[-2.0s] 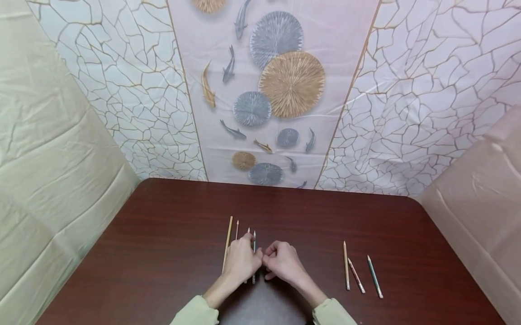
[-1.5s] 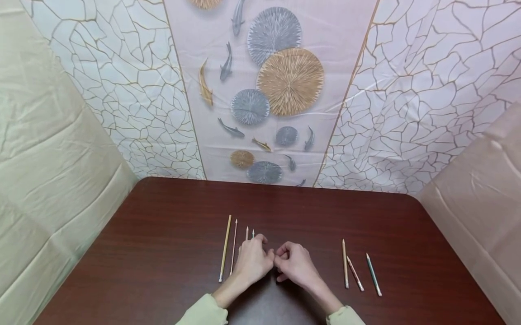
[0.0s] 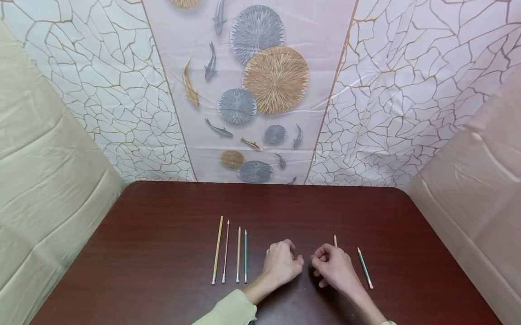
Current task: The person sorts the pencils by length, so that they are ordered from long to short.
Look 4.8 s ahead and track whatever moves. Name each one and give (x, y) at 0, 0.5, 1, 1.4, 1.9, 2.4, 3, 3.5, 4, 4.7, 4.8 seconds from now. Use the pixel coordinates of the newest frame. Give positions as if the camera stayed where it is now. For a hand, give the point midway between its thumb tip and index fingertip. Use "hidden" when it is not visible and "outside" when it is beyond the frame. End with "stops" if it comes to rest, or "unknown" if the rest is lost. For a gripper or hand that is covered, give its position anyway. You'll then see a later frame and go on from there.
left hand: (302, 252) (307, 252) (323, 253) (333, 256) (340, 257) (345, 259) (344, 257) stops
right hand: (318, 258) (333, 258) (354, 254) (365, 256) (372, 258) (373, 260) (372, 260) (370, 260) stops

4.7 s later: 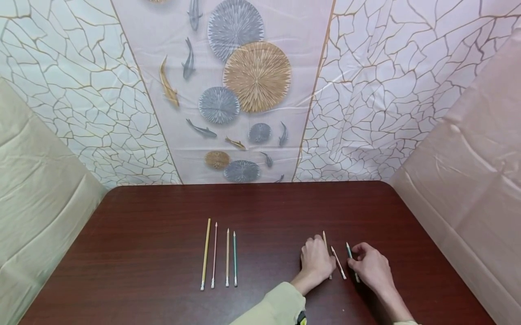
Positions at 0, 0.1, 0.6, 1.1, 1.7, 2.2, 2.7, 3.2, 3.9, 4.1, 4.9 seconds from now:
tan wooden pencil: (326, 248) (326, 248) (326, 250) (324, 255) (323, 256) (318, 256) (307, 254) (298, 253) (283, 250) (277, 251) (257, 250)
short teal pencil: (353, 262) (353, 261) (353, 262) (353, 259) (354, 258) (348, 257) (341, 255) (334, 255) (321, 253) (316, 253) (302, 253)
left hand: (332, 250) (331, 250) (331, 254) (330, 251) (329, 252) (324, 252) (313, 251) (303, 250) (288, 247) (283, 247) (262, 245)
right hand: (355, 255) (355, 255) (355, 257) (356, 257) (358, 253) (354, 251) (345, 250) (339, 250) (327, 248) (323, 248) (310, 249)

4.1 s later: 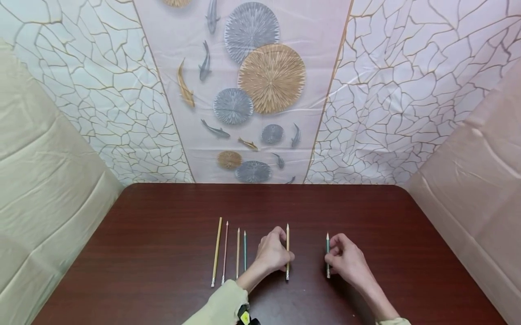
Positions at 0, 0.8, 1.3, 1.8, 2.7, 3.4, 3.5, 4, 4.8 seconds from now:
tan wooden pencil: (287, 252) (267, 250) (261, 252) (256, 254) (254, 258) stops
short teal pencil: (328, 255) (314, 254) (303, 255) (293, 256) (282, 259) (275, 260) (273, 260) (267, 260) (264, 261)
left hand: (294, 248) (273, 246) (266, 248) (261, 251) (259, 259) stops
right hand: (334, 251) (321, 251) (309, 252) (299, 253) (288, 255) (281, 256) (279, 256) (273, 255) (270, 256)

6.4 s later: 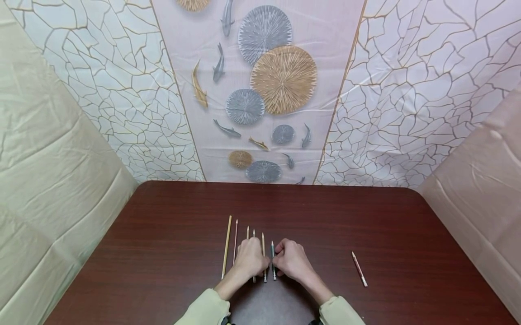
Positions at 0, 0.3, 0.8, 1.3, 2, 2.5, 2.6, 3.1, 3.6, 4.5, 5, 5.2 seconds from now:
left hand: (268, 258) (270, 258) (276, 255) (272, 250) (257, 250) (240, 252) (238, 252) (231, 253) (228, 253) unknown
right hand: (281, 256) (279, 256) (284, 257) (297, 255) (325, 254) (351, 253) (355, 253) (367, 257) (364, 258) (359, 258) stops

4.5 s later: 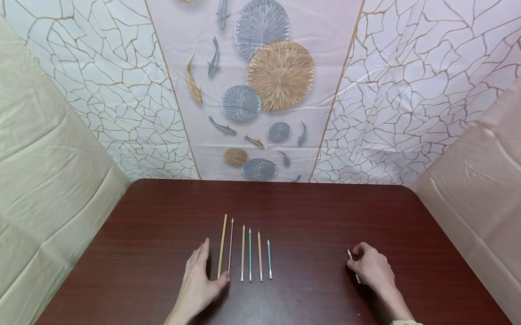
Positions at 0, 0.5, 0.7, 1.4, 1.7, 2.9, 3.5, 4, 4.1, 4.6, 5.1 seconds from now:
short red and white pencil: (354, 266) (355, 266) (354, 266) (340, 264) (333, 262) (307, 259) (300, 257) (295, 257) (294, 257) (292, 259) (286, 259)
right hand: (355, 256) (356, 256) (355, 256) (344, 255) (337, 253) (313, 251) (307, 250) (301, 251) (300, 251) (297, 252) (291, 252)

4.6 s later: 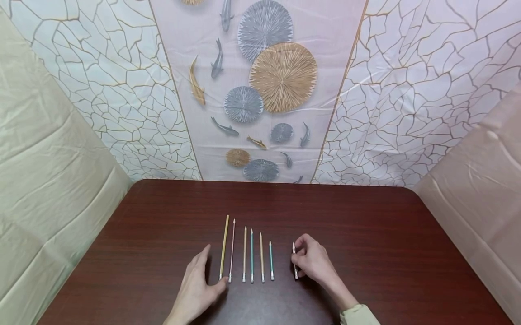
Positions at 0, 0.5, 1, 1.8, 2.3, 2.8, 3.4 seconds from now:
short red and white pencil: (295, 260) (289, 261) (286, 261) (282, 261) stops
right hand: (299, 253) (293, 253) (289, 254) (286, 253) stops

